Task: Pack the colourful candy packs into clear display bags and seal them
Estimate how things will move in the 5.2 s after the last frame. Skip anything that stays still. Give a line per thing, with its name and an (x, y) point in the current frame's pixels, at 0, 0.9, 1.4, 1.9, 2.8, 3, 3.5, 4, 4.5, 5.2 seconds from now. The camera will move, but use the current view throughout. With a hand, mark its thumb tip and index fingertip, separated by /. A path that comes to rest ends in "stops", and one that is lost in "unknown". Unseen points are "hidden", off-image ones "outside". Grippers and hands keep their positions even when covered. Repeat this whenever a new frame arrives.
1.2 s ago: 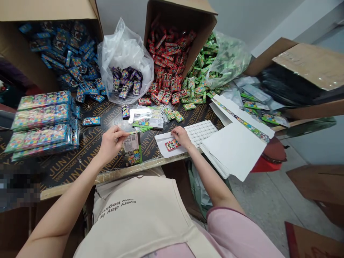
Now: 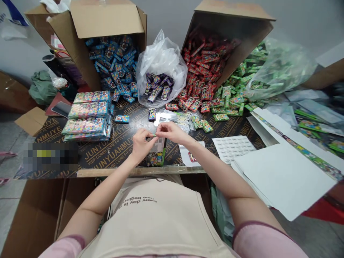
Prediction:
clear display bag with printed card: (156, 151) (144, 140) (146, 145) (152, 149) (154, 152) (153, 153) (150, 152) (149, 152) (137, 143) (85, 123)
left hand: (157, 136)/(153, 139) (147, 159)/(156, 147) (151, 133)/(152, 127) (151, 137)/(150, 135) (149, 145)/(152, 143) (150, 145)/(153, 145) (149, 142)/(148, 143) (151, 142)/(147, 144) (136, 147)/(135, 143) (121, 136)/(111, 122)
right hand: (155, 134)/(159, 135) (201, 143)/(199, 145) (206, 132)/(206, 132) (158, 135)/(159, 127) (162, 142)/(162, 139) (162, 146)/(159, 143) (148, 142)/(152, 141) (148, 142)/(152, 138) (158, 129)/(159, 122) (160, 133)/(154, 126)

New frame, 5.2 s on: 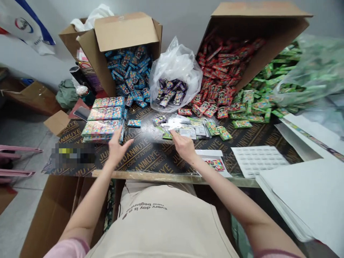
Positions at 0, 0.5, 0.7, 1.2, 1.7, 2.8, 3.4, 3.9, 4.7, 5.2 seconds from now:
clear display bag with printed card: (177, 133) (160, 152) (153, 165) (153, 166) (160, 163) (167, 153) (172, 152) (175, 153) (168, 153) (170, 156)
left hand: (134, 141)/(126, 126) (163, 161)/(168, 156) (157, 164)/(163, 157) (107, 138)/(113, 135) (163, 164)/(170, 161) (161, 147)/(161, 146) (167, 157)/(166, 151) (111, 137)/(118, 134) (163, 135)/(166, 136) (168, 145)/(169, 143)
right hand: (173, 139)/(168, 132) (159, 149)/(163, 137) (155, 155)/(163, 153) (163, 151)/(164, 152) (166, 158)/(166, 157) (166, 149)/(163, 145) (174, 146)/(175, 141) (181, 143)/(182, 141) (176, 139)/(172, 136) (178, 142)/(176, 140)

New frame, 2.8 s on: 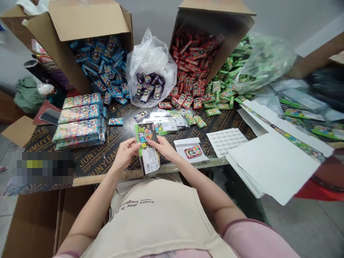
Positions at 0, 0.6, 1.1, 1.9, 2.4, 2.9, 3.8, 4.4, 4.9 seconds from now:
clear display bag with printed card: (148, 148) (153, 146) (157, 147) (149, 148) (151, 150) (152, 153) (152, 152) (133, 147) (136, 151)
red candy pack: (193, 152) (193, 152) (193, 152) (193, 152) (193, 152) (193, 152) (193, 152) (192, 151) (208, 144)
left hand: (141, 143)/(142, 141) (149, 152)/(148, 145) (87, 140)/(97, 136) (142, 131)/(145, 131) (148, 140)/(149, 138) (148, 149)/(150, 144) (147, 149)/(150, 145) (121, 135)/(118, 131) (130, 143)/(124, 135)
right hand: (147, 144)/(144, 141) (154, 140)/(156, 134) (161, 136)/(161, 134) (155, 133)/(152, 130) (157, 136)/(155, 134) (157, 148)/(151, 140) (159, 147)/(154, 143) (190, 151)/(196, 135) (203, 157)/(204, 157)

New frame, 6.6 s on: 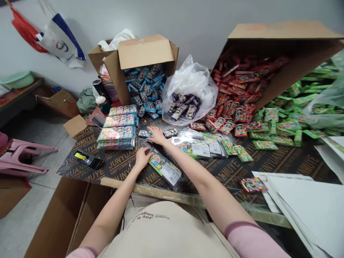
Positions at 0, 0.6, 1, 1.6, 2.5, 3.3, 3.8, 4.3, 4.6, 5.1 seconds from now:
clear display bag with printed card: (163, 167) (165, 168) (165, 170) (164, 169) (162, 171) (167, 175) (153, 174) (153, 174) (156, 169) (152, 165)
blue candy pack: (145, 133) (169, 157) (193, 169) (186, 175) (184, 176) hidden hidden hidden hidden hidden
white flat cardboard sheets: (312, 211) (312, 211) (312, 211) (312, 211) (312, 211) (312, 211) outside outside outside outside
left hand: (152, 153)/(151, 149) (163, 152)/(160, 146) (170, 178)/(180, 163) (167, 180)/(173, 154) (174, 185)/(179, 165) (177, 182)/(179, 157) (172, 177)/(171, 164) (172, 178)/(173, 165) (173, 176)/(175, 161) (166, 169)/(160, 145)
right hand: (149, 138)/(148, 128) (168, 165)/(167, 149) (188, 178)/(193, 159) (182, 186)/(189, 167) (182, 186)/(188, 168) (191, 186)/(195, 166) outside outside (242, 163)/(249, 157) (169, 141)/(173, 126)

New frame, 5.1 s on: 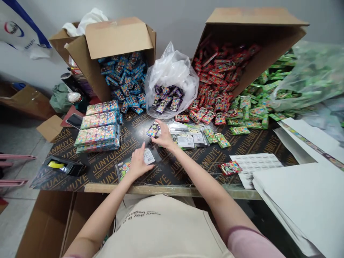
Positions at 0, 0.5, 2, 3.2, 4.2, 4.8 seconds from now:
clear display bag with printed card: (138, 163) (145, 158) (146, 164) (146, 165) (155, 174) (155, 174)
purple candy pack: (154, 130) (166, 158) hidden hidden hidden hidden
red candy pack: hidden hidden (168, 156) (180, 163) hidden hidden
pile of empty display bags: (188, 137) (188, 137) (188, 137) (188, 137) (183, 138) (181, 140)
left hand: (152, 164)/(145, 142) (158, 167)/(157, 141) (166, 152)/(162, 150) (156, 174)/(159, 151) (176, 172)/(176, 150) (177, 152)/(182, 141)
right hand: (153, 137)/(156, 121) (168, 167)/(162, 146) (170, 153)/(171, 149) (180, 171)/(179, 154) (197, 132)/(198, 129) (192, 132)/(193, 132)

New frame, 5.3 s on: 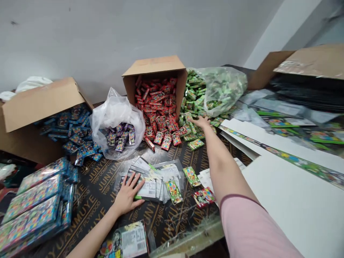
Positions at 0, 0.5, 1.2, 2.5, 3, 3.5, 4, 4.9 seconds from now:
clear display bag with printed card: (123, 243) (123, 243) (123, 243) (100, 242) outside outside outside outside
green candy pack: hidden hidden hidden hidden (162, 168) (110, 249) (127, 232) hidden
pile of empty display bags: (150, 182) (148, 181) (141, 184) (138, 189) stops
left hand: (142, 199)/(144, 180) (142, 200)/(144, 181) (139, 205)/(139, 190) (116, 255)/(114, 215) (121, 249)/(117, 219) (110, 236)/(115, 209) outside/(111, 220) (96, 221)/(105, 211)

